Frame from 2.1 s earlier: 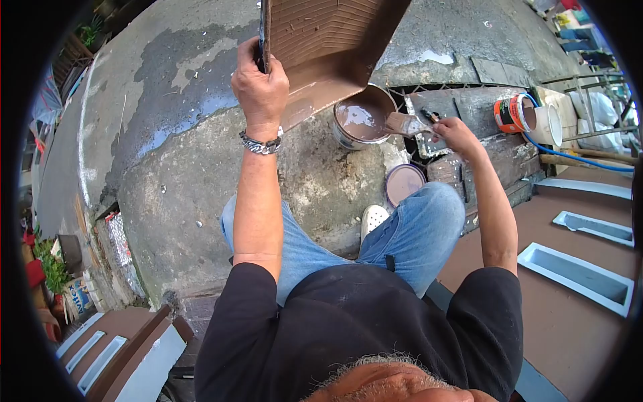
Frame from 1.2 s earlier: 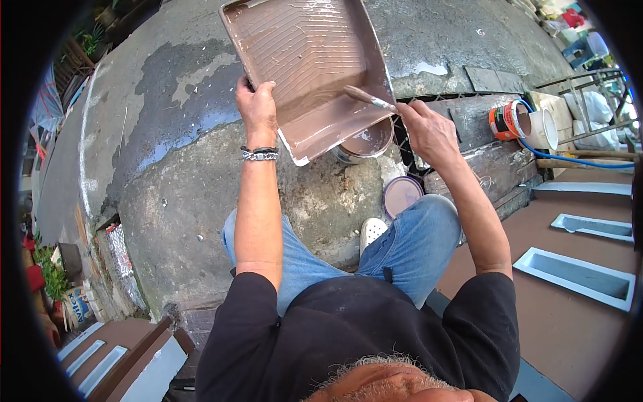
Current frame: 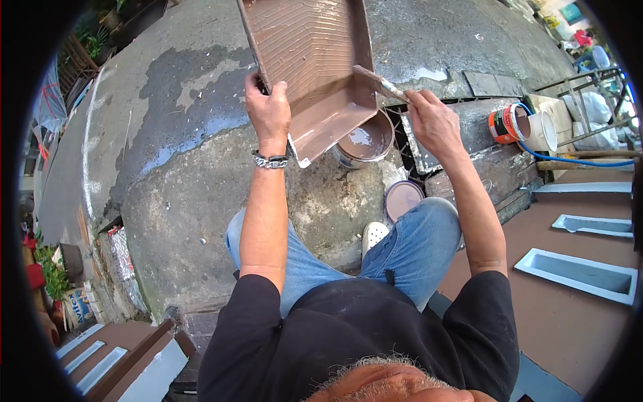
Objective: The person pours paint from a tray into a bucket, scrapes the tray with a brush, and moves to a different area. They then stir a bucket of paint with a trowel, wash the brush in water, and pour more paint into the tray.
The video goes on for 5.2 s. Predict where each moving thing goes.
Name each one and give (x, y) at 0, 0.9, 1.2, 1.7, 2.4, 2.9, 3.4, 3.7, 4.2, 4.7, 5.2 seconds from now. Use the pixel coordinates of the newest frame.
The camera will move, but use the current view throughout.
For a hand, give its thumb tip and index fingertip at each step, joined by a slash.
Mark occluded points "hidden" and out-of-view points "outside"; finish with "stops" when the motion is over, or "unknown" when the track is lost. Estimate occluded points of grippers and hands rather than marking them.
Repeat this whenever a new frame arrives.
brown paint roller tray: (313, 65) (344, 67) (328, 54) (302, 60) (299, 62) (301, 66) (325, 64) (285, 57) (275, 61) (304, 68) (340, 85)
paintbrush with red-tipped handle: (387, 85) (365, 122) (384, 140) (404, 138) (404, 130) (414, 103) (373, 119) (393, 147) (404, 144) (459, 109) (430, 110)
left hand: (280, 81)/(268, 72) (292, 86)/(288, 69) (282, 84)/(276, 67) (259, 80)/(252, 67) (261, 82)/(254, 70) (262, 81)/(253, 73) (282, 82)/(272, 71) (249, 82)/(233, 73) (242, 83)/(227, 77) (262, 76)/(254, 75) (298, 74)/(290, 70)
right hand: (413, 106)/(409, 95) (394, 128)/(385, 124) (411, 143)/(400, 139) (431, 140)/(431, 135) (430, 141)/(428, 136) (442, 121)/(436, 108) (405, 121)/(393, 116) (425, 153)/(418, 151) (427, 153)/(427, 154) (478, 140)/(469, 132) (459, 131)/(454, 118)

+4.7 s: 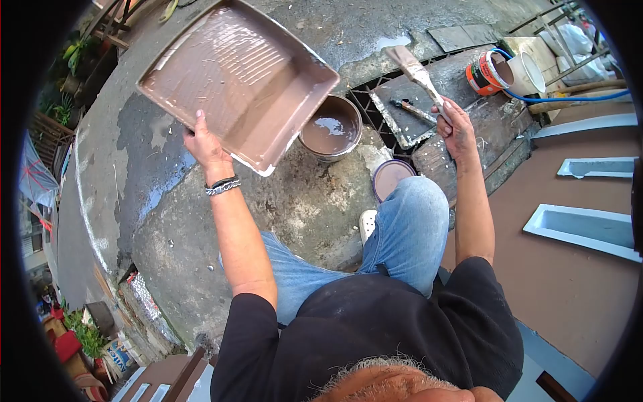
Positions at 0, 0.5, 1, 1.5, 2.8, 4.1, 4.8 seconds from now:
brown paint roller tray: (239, 85) (281, 90) (276, 92) (277, 79) (179, 119) (170, 136) hidden
paintbrush with red-tipped handle: (418, 74) (380, 86) (339, 85) (336, 60) (225, 63) (207, 87) hidden
purple bucket lid: (393, 178) (393, 178) (393, 178) (395, 182) (328, 123) (324, 123) (323, 122)
left hand: (199, 111)/(195, 109) (231, 96)/(227, 93) (220, 107)/(224, 106) (224, 99)/(232, 97) (143, 161)/(151, 148) (139, 173)/(146, 166) unknown
right hand: (447, 103)/(437, 96) (420, 101)/(413, 87) (420, 132)/(417, 126) (408, 163)/(405, 159) (347, 151)/(341, 148) (288, 110)/(286, 83) (295, 130)/(295, 94)

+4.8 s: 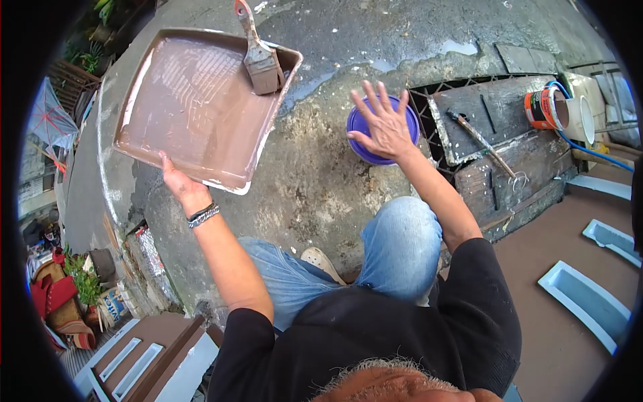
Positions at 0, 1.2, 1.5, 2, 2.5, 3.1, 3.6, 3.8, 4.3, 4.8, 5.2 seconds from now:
brown paint roller tray: hidden (198, 116) (201, 115) (199, 115) (198, 114) (201, 115) (111, 159) (48, 191) hidden outside outside
paintbrush with red-tipped handle: hidden (259, 62) (263, 65) (260, 63) (257, 61) (255, 64) (176, 98) (107, 140) (110, 321) outside outside
paint bucket with white handle: (383, 134) (383, 134) (383, 134) (383, 134) (381, 128) (380, 129) (399, 137) (465, 187) outside outside outside
purple bucket lid: (383, 131) (386, 129) (386, 128) (387, 126) (379, 127) (381, 128) (400, 142) (454, 192) outside outside outside
right hand: (349, 132)/(356, 91) (386, 82)/(404, 53) unknown

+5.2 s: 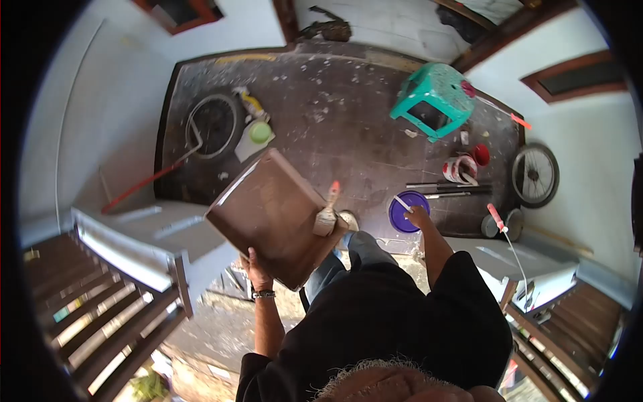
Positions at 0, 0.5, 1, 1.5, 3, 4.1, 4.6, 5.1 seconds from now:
brown paint roller tray: (276, 217) (261, 130) (318, 55) (389, 30) (430, 44) (431, 48) (429, 49) (425, 46)
paintbrush with red-tipped handle: (328, 215) (302, 121) (349, 47) (408, 26) (432, 43) (432, 42) (431, 42) (425, 37)
paint bucket with white handle: (409, 211) (418, 208) (453, 164) (503, 130) (490, 142) stops
purple bucket lid: (409, 211) (423, 211) (459, 166) (507, 132) (493, 141) stops
left hand: (249, 250)/(245, 242) (231, 142)/(234, 146) (296, 52)/(297, 60) (375, 19)/(373, 25) (437, 32)/(428, 36) (441, 39)/(430, 40) (438, 39)/(429, 41) (436, 41)/(426, 43)
right hand: (402, 214)/(408, 211) (431, 205)/(432, 210) (474, 161)/(469, 165) (516, 131)/(515, 132) (499, 145)/(499, 150) (497, 126)/(504, 140) (497, 129)/(505, 141) (500, 129)/(498, 132)

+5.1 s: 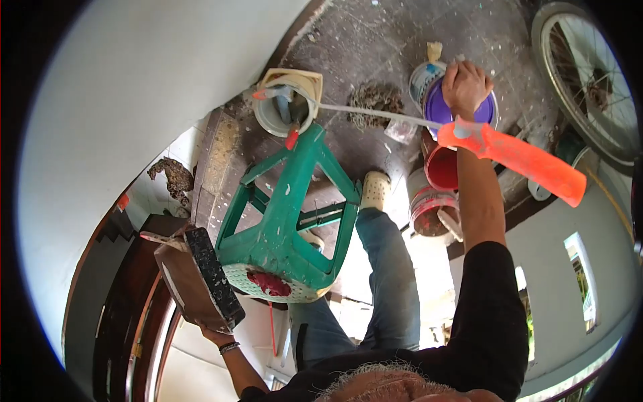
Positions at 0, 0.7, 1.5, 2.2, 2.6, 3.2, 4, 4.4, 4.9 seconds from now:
brown paint roller tray: (196, 281) (191, 274) (160, 316) (325, 378) (391, 383) (420, 385) (391, 362) (369, 355) (354, 345)
paintbrush with red-tipped handle: (169, 241) (160, 224) (178, 281) (355, 364) (384, 378) (405, 388) (378, 364) (358, 356) (343, 346)
left hand: (196, 318)/(200, 306) (189, 318)/(194, 303) (156, 356)/(159, 339) (295, 401)/(299, 387) (386, 399)/(391, 390) (424, 391)/(427, 385) (397, 366)/(396, 363) (373, 359)/(374, 357) (358, 350)/(358, 348)
right hand: (453, 63)/(454, 65) (434, 93)/(460, 72) (348, 348)/(353, 343) (314, 349)/(315, 345) (334, 363)/(335, 359) (339, 357)/(336, 353) (368, 353)/(366, 350) (378, 356)/(379, 354) (350, 355)/(349, 352)

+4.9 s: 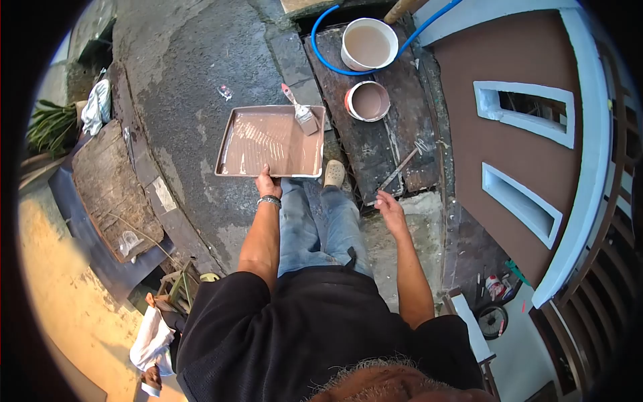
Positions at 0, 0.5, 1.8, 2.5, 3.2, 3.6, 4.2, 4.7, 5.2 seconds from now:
brown paint roller tray: (271, 142) (279, 98) (293, 95) (293, 95) (293, 95) (293, 95) hidden hidden hidden
paintbrush with red-tipped handle: (301, 113) (311, 75) (299, 72) (299, 72) (299, 72) (299, 72) hidden hidden hidden
left hand: (265, 164)/(264, 161) (272, 115)/(270, 114) (334, 123)/(328, 119) (328, 132)/(325, 125) (467, 295)/(483, 291) (424, 389)/(429, 390) outside outside outside
right hand: (377, 201)/(378, 192) (363, 185)/(367, 179) (366, 102)/(367, 99) (396, 107)/(392, 99) (470, 308)/(472, 301) (422, 391)/(426, 388) outside outside outside

